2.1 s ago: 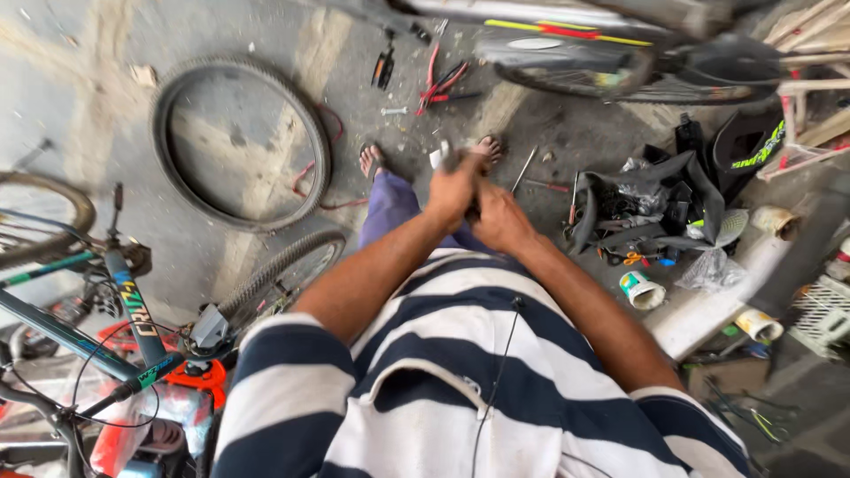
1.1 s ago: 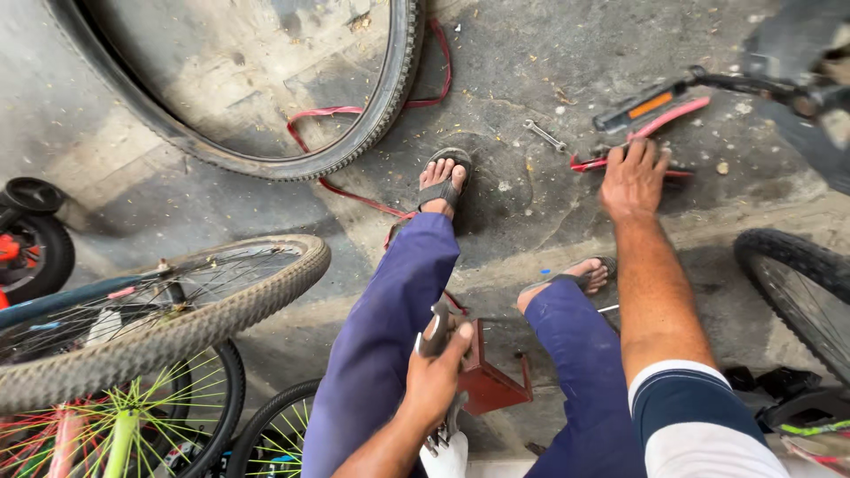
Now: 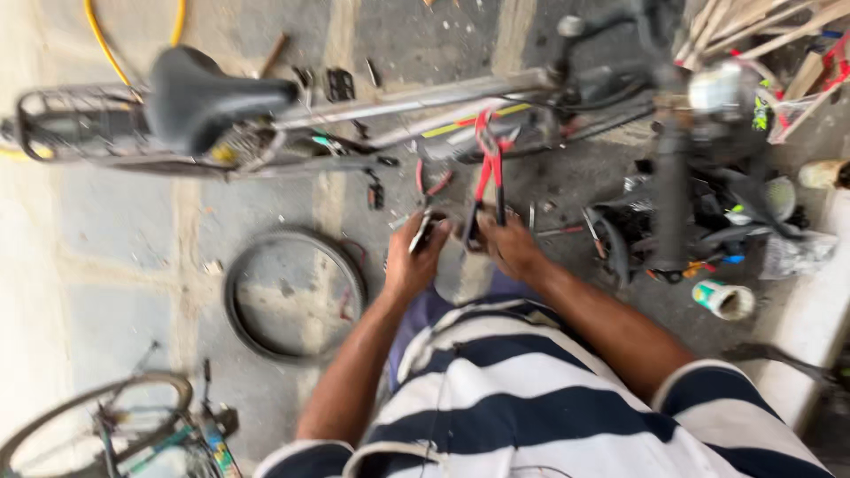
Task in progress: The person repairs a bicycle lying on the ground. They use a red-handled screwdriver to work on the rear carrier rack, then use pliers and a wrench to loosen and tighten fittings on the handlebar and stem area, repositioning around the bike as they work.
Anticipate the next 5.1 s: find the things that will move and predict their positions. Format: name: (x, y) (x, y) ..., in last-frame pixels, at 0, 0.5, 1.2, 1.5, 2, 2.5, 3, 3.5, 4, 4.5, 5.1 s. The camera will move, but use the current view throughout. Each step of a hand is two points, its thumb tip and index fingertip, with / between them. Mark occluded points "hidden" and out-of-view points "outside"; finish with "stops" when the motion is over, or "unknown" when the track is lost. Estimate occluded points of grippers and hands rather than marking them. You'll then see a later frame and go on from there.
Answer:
large flat silver wrench: (422, 235) (599, 233) (610, 231) (628, 232) (621, 227) (628, 220) (631, 219) (521, 216) (612, 215) (501, 167) (426, 144)
red and black water pump pliers: (490, 170) (511, 123) (518, 127) (524, 128) (538, 126) (548, 123) (555, 119) (533, 202) (555, 185) (543, 207) (448, 177)
silver bicycle with black saddle and rear rack: (405, 104) (405, 104) (413, 99) (417, 98) (423, 101) (430, 100) (441, 101) (425, 95) (415, 95) stops
left hand: (447, 228)/(443, 220) (675, 234)/(617, 152) (674, 230)/(612, 159) (669, 237)/(613, 154) (652, 237)/(607, 151) (656, 235)/(611, 149) (655, 231)/(609, 154) (543, 250)/(535, 175) (627, 245)/(588, 161) (521, 179)/(516, 157) (452, 117)/(451, 138)
right hand: (482, 216)/(472, 211) (502, 161)/(485, 155) (510, 166)/(495, 158) (515, 157)/(504, 177) (528, 162)/(524, 183) (552, 152)/(540, 168) (575, 138)/(556, 149) (563, 220)/(551, 223) (588, 206)/(570, 201) (549, 247)/(551, 242) (496, 216)/(492, 187)

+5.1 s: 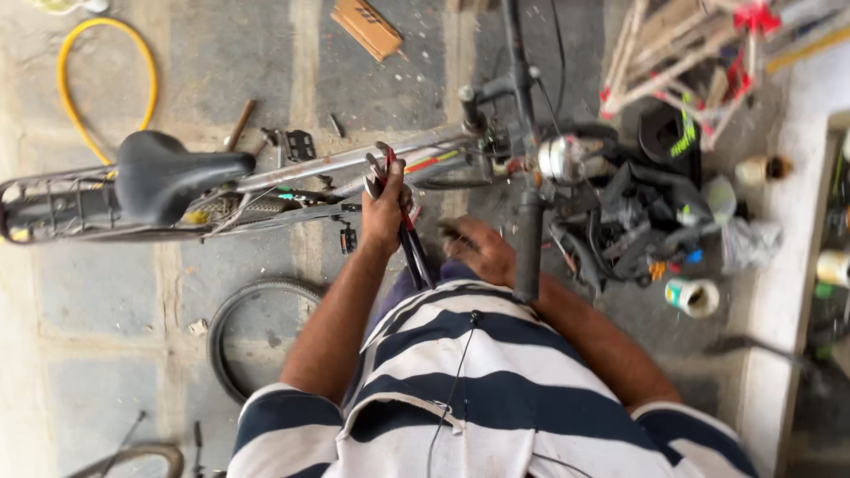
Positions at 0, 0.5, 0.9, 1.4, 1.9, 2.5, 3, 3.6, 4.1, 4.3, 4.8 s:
large flat silver wrench: (379, 190) (237, 194) (228, 76) outside outside (380, 43) (408, 127) (422, 167) (501, 284) (514, 239) (527, 222)
red and black water pump pliers: (402, 216) (247, 206) (245, 115) outside outside (390, 75) (422, 136) (421, 148) (419, 174) (453, 194) (466, 181)
silver bicycle with black saddle and rear rack: (352, 159) (352, 159) (352, 159) (376, 140) (393, 124) (360, 138) stops
left hand: (399, 165)/(401, 182) (270, 182)/(256, 166) (268, 77)/(265, 78) outside outside (414, 11)/(425, 29) (408, 100)/(437, 119) (364, 102)/(417, 116) (425, 154)/(430, 153) (462, 180)/(466, 171) (472, 176)/(481, 170)
right hand: (448, 247)/(443, 220) (492, 157)/(486, 144) (559, 275)/(543, 268) (550, 285)/(533, 287) (541, 297)/(522, 299) (455, 233)/(468, 228) (405, 188)/(420, 178) (449, 211)/(416, 209) (480, 289)/(485, 297) (480, 242)/(474, 235) (491, 225)/(487, 219)

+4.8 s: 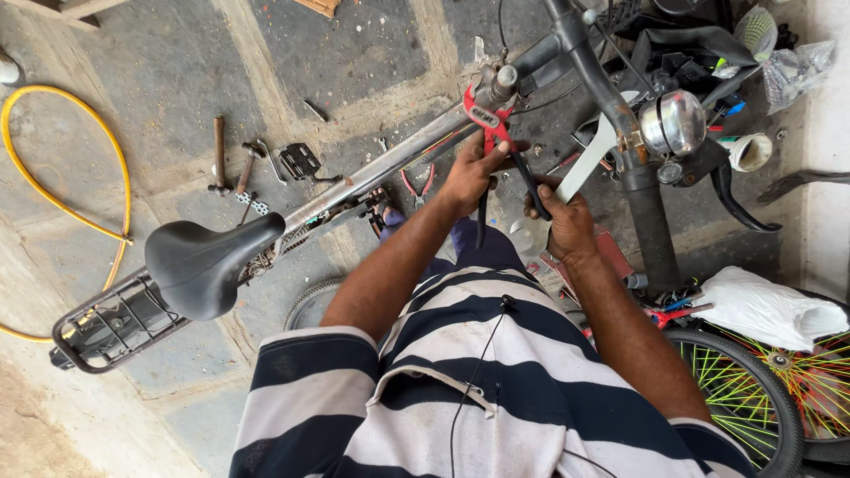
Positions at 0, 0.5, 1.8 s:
large flat silver wrench: (580, 171) (583, 166) (580, 109)
red and black water pump pliers: (498, 149) (508, 140) (512, 136)
left hand: (505, 143)/(509, 129) (516, 133)/(526, 126) (534, 167)/(533, 172)
right hand: (541, 189)/(533, 181) (543, 184)/(535, 177) (591, 122)/(602, 123)

